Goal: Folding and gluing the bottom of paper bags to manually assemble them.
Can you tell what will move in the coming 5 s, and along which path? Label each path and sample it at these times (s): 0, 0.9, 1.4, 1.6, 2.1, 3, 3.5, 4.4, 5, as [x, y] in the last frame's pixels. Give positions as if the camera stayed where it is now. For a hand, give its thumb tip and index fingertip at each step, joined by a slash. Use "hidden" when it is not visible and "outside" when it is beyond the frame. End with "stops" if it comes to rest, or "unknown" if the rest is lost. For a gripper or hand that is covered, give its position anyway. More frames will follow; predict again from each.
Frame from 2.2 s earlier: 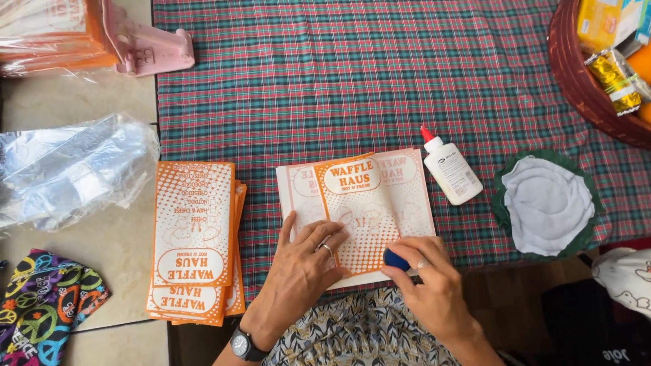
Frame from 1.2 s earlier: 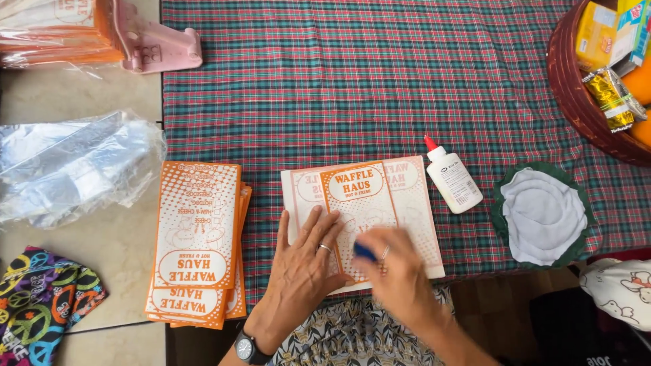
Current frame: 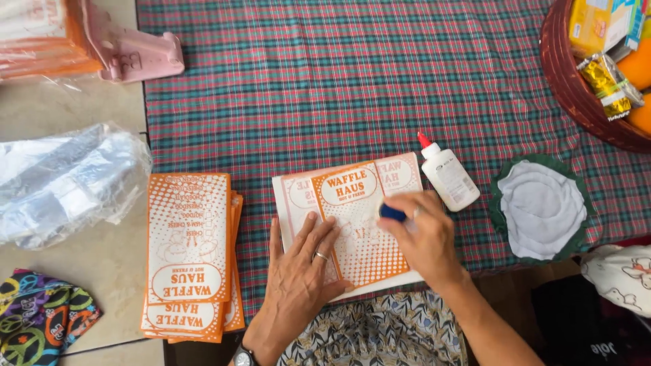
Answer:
folded orange Waffle Haus paper bag: [361, 226] [361, 230] [359, 291] [362, 287] [190, 241] stops
small round blue-lidded jar: [393, 213] [490, 248] [492, 237] stops
unfolded pale printed bag sheet: [301, 205] [301, 205] [301, 205] [301, 205] [301, 205] [355, 227] stops
left hand: [352, 285]/[338, 229] [352, 292]/[346, 260] [344, 325]/[345, 325] [310, 321]/[320, 318] [194, 242]/[153, 244] [311, 310]/[288, 266] [309, 304]/[290, 269] [310, 305]/[300, 285] [308, 300]/[302, 287]
right hand: [377, 222]/[386, 201] [478, 250]/[491, 234] [479, 243]/[491, 225] [479, 243]/[491, 226] [480, 243]/[490, 224] [417, 284]/[428, 250] [415, 285]/[429, 261] [417, 287]/[427, 259] [403, 290]/[422, 254]

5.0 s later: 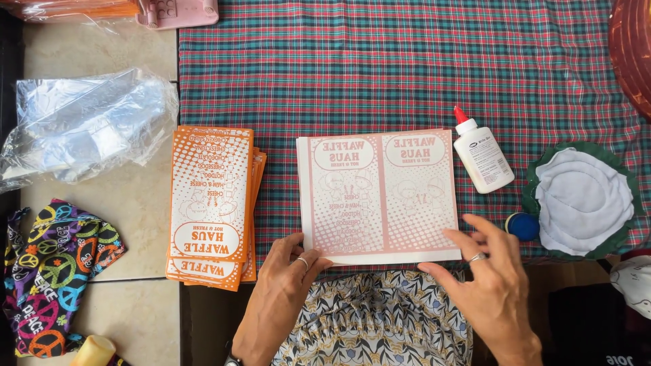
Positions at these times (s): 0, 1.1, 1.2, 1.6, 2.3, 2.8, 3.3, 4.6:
left hand: [325, 265]/[319, 252] [321, 266]/[314, 251] [322, 272]/[311, 248] [314, 268]/[308, 263] [314, 251]/[308, 251] [316, 248]/[308, 251] [319, 250]/[339, 246] [384, 313]/[375, 249]
right hand: [422, 268]/[448, 233] [372, 261]/[377, 254] [374, 261]/[377, 253] [373, 259]/[377, 255] [374, 252]/[383, 247] [375, 248]/[384, 245] [376, 246]/[384, 243] [398, 242]/[404, 241]

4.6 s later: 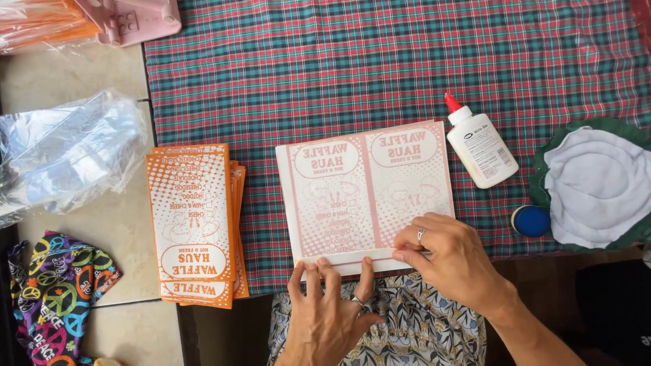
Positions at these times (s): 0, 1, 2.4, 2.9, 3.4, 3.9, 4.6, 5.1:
small round blue-lidded jar: [530, 221] [530, 221] [531, 226] [455, 259] [449, 260] [451, 254] [455, 252] [457, 252]
unfolded pale printed bag sheet: [368, 195] [365, 198] [365, 200] [362, 203] [360, 206] [357, 220] [364, 221] [365, 220]
left hand: [386, 323]/[369, 260] [384, 325]/[399, 256] [333, 277]/[394, 255] [336, 284]/[387, 257] [329, 284]/[383, 261] [332, 288]/[385, 277] [372, 301]/[363, 281] [368, 298]/[364, 281]
right hand: [393, 251]/[399, 250] [411, 251]/[424, 252] [517, 230]/[529, 222] [436, 269]/[443, 254] [428, 268]/[432, 255] [434, 268]/[439, 255] [440, 270]/[445, 254] [442, 267]/[448, 254]

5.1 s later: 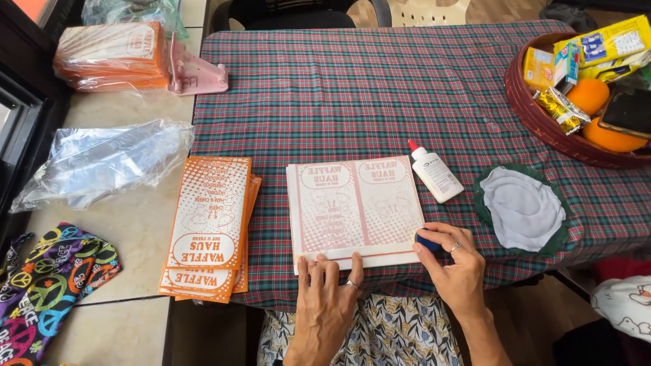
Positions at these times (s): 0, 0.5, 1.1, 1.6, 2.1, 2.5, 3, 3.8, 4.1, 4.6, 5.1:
small round blue-lidded jar: [427, 242] [429, 247] [427, 248] [427, 235] [427, 243] [430, 243] [430, 243] [440, 240] [439, 246] stops
left hand: [359, 285]/[357, 255] [351, 288]/[355, 258] [347, 292]/[355, 260] [349, 279]/[356, 251] [350, 287]/[355, 257] [357, 289]/[358, 254] [355, 290]/[356, 256] [351, 276]/[364, 250] [331, 284]/[361, 256] [331, 284]/[358, 258] [326, 291]/[360, 261]
right hand: [417, 246]/[420, 233] [417, 246]/[420, 237] [415, 248]/[419, 238] [416, 242]/[418, 228] [417, 247]/[419, 237] [420, 245]/[422, 235] [419, 246]/[422, 235] [429, 243]/[433, 231] [426, 249]/[429, 235] stops

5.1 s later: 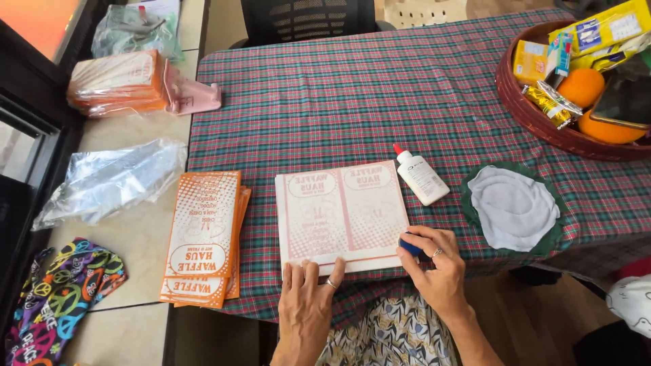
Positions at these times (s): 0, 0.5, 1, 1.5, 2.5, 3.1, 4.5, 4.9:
small round blue-lidded jar: [410, 245] [408, 242] [380, 256] [349, 260] [332, 259] [345, 259] [295, 255] [336, 254]
left hand: [311, 289]/[340, 260] [308, 293]/[340, 259] [348, 293]/[338, 255] [356, 299]/[330, 251] [350, 284]/[331, 249] [356, 262]/[341, 250] [310, 260]/[297, 246] [347, 259]/[336, 246]
right hand: [400, 249]/[402, 236] [397, 246]/[399, 234] [364, 261]/[365, 248] [336, 269]/[341, 245] [358, 268]/[358, 255] [365, 267]/[362, 256] stops

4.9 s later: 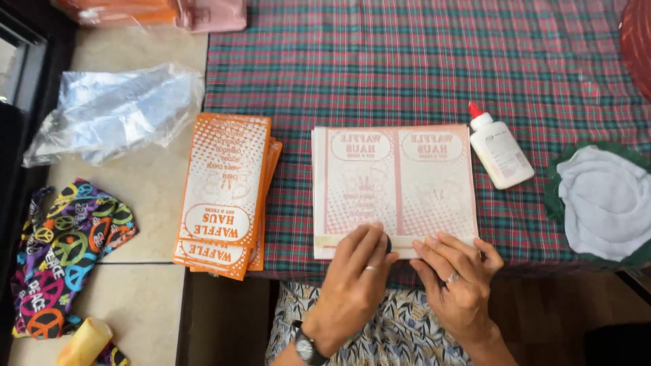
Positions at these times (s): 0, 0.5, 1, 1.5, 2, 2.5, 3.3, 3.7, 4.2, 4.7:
small round blue-lidded jar: [381, 244] [305, 232] [402, 250] [529, 222] stops
unfolded pale printed bag sheet: [397, 187] [398, 186] [399, 190] [402, 189] [393, 188] [381, 188] [391, 176] stops
left hand: [399, 256]/[386, 238] [316, 237]/[305, 221] [412, 261]/[404, 218] [341, 250]/[349, 235] [354, 247]/[343, 254] [361, 252]/[371, 237] [427, 271]/[395, 235] [433, 241]/[426, 246] [435, 234]/[421, 240] [428, 233]/[415, 237]
right hand: [413, 258]/[414, 245] [414, 257]/[417, 239] [410, 263]/[417, 236] [518, 233]/[535, 228] [375, 234]/[371, 237] [442, 217]/[427, 212] [450, 248]/[452, 243] [449, 249]/[452, 241] [463, 237]/[465, 239] [458, 234]/[464, 242]

